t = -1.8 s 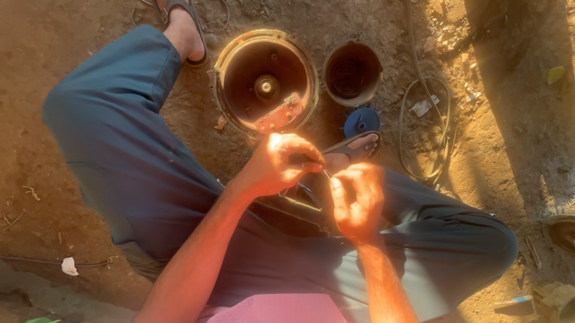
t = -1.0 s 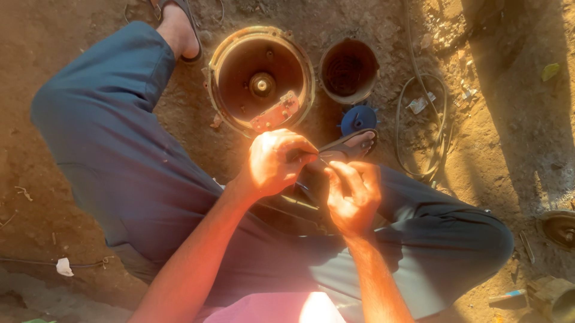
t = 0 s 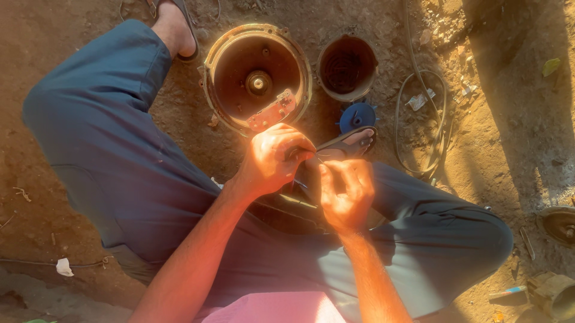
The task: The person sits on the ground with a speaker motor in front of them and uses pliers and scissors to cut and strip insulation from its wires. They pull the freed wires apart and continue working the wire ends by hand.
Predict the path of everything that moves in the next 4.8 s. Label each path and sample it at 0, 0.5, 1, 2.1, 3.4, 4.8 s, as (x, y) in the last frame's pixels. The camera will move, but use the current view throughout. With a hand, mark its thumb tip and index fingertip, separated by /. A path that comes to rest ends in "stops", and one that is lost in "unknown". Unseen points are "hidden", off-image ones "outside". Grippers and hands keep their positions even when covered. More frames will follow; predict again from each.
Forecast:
thin insulated wire: (314, 157) (316, 155) (322, 157) (326, 156) (328, 156) (320, 168)
left hand: (307, 154)/(308, 149) (311, 150)/(311, 145) (311, 154)/(314, 149) (318, 160)/(318, 153) (323, 156)/(326, 155) (320, 171)/(320, 170)
right hand: (324, 169)/(329, 167) (335, 165)/(327, 169) (329, 166)/(334, 161) (342, 162)/(342, 149) (334, 160)/(348, 143) (331, 177)/(326, 167)

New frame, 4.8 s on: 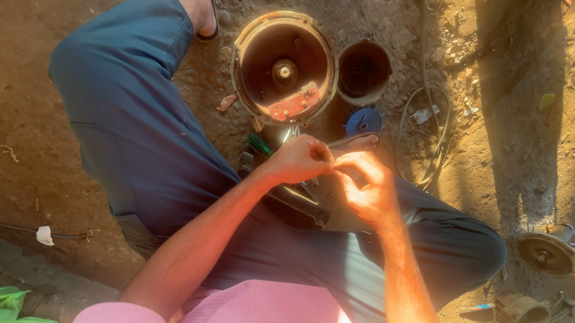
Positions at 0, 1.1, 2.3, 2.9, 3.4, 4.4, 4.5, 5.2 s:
thin insulated wire: (331, 165) (334, 159) (334, 154) (330, 157) (329, 161) (322, 164) (323, 165) (324, 171)
left hand: (330, 168)/(329, 167) (332, 160)/(334, 159) (333, 154)/(336, 154) (330, 157)/(330, 159) (324, 156)/(327, 151) (322, 145)/(323, 143) (325, 154)/(327, 156) (331, 164)/(328, 169)
right hand: (341, 175)/(338, 164) (344, 165)/(348, 160) (343, 160)/(344, 157) (336, 164)/(341, 159) (336, 166)/(339, 161) (339, 176)/(340, 170) stops

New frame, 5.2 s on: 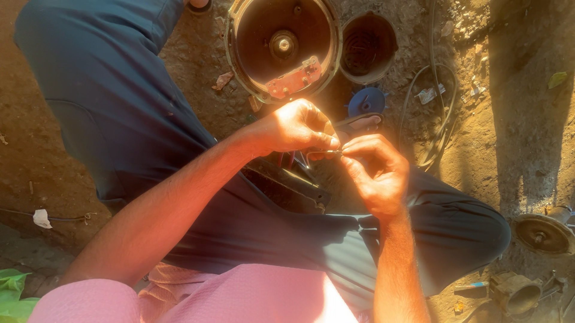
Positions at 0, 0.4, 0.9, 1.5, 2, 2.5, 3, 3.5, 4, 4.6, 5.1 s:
thin insulated wire: (327, 153) (329, 153) (335, 153) (343, 149) (347, 143) (345, 140) (346, 142) (340, 149) (337, 147) (333, 147) (329, 151)
left hand: (335, 146)/(330, 150) (333, 146)/(326, 152) (335, 142)/(334, 146) (340, 139)/(341, 143) (341, 137)/(343, 141) (338, 135)/(338, 142) (335, 145)/(341, 139) (339, 149)/(343, 146) (338, 149)/(344, 142) (332, 145)/(336, 142) (330, 151)/(333, 148)
right hand: (343, 160)/(346, 154) (341, 157)/(344, 151) (348, 149)/(350, 143) (349, 146)/(356, 147) (352, 141)/(359, 144) (349, 142)/(354, 144) (351, 144)/(353, 143) (348, 147)/(350, 142) (348, 144)/(348, 142) (342, 144)/(351, 135) (339, 152)/(342, 139)

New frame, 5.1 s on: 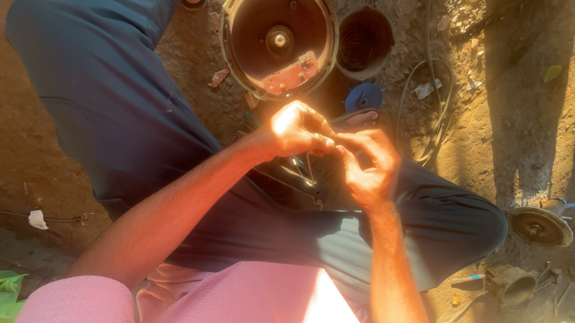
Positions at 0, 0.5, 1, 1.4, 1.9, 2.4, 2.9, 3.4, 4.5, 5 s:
left hand: (330, 146)/(332, 144) (331, 148)/(334, 144) (320, 142)/(331, 140) (329, 151)/(332, 141) (325, 154)/(336, 146) (328, 153)/(335, 147) (330, 147)/(338, 140) (328, 148)/(339, 142) (331, 152)/(343, 149) (331, 153)/(338, 152)
right hand: (338, 147)/(342, 134) (338, 146)/(342, 143) (341, 143)/(330, 146) (345, 155)/(350, 143) (340, 152)/(344, 149) (339, 151)/(346, 143) (342, 149)/(345, 143) (349, 145)/(336, 146) (352, 152)/(342, 155) (342, 160)/(348, 154)

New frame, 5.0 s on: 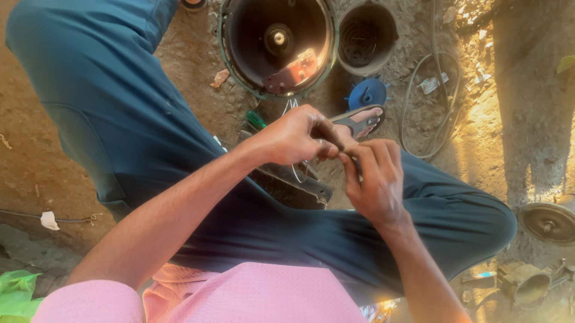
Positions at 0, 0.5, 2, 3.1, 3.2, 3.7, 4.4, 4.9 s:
thin insulated wire: (332, 155) (334, 154) (320, 135) (331, 125) (331, 125) (335, 125) (291, 85) (294, 83)
left hand: (333, 151)/(340, 150) (331, 149)/(347, 147) (316, 140)/(320, 136) (327, 124)/(333, 123) (329, 121)/(335, 124) (317, 131)/(327, 124) (289, 79)/(294, 78) (295, 75)/(294, 72)
right hand: (344, 157)/(350, 152) (354, 156)/(361, 143) (336, 140)/(329, 136) (339, 130)/(341, 125) (341, 133)/(342, 126) (344, 125)/(347, 121) (297, 87)/(298, 80) (300, 83)/(300, 79)

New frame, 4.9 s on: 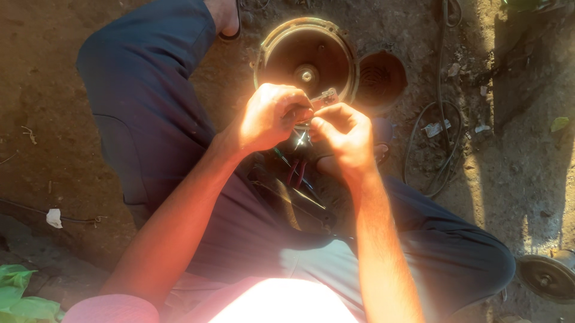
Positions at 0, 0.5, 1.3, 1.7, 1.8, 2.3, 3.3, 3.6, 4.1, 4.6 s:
thin insulated wire: (307, 120) (312, 116) (317, 143) (314, 148) (316, 148) (317, 149) (316, 148) (312, 150) (341, 155) (344, 164)
left hand: (309, 113)/(308, 110) (308, 114)/(312, 117) (315, 134)/(321, 136) (319, 140)/(323, 144) (316, 140)/(325, 140) (320, 143)/(320, 150) (308, 113)/(305, 117) (274, 83)/(275, 84) (338, 159)/(341, 154) (342, 165)/(341, 159)
right hand: (313, 120)/(313, 117) (313, 119)/(315, 117) (326, 139)/(327, 137) (327, 146)/(329, 143) (327, 146)/(328, 145) (327, 152)/(329, 148) (330, 151)/(333, 148) (327, 151)/(329, 148) (346, 165)/(344, 156) (351, 165)/(350, 162)

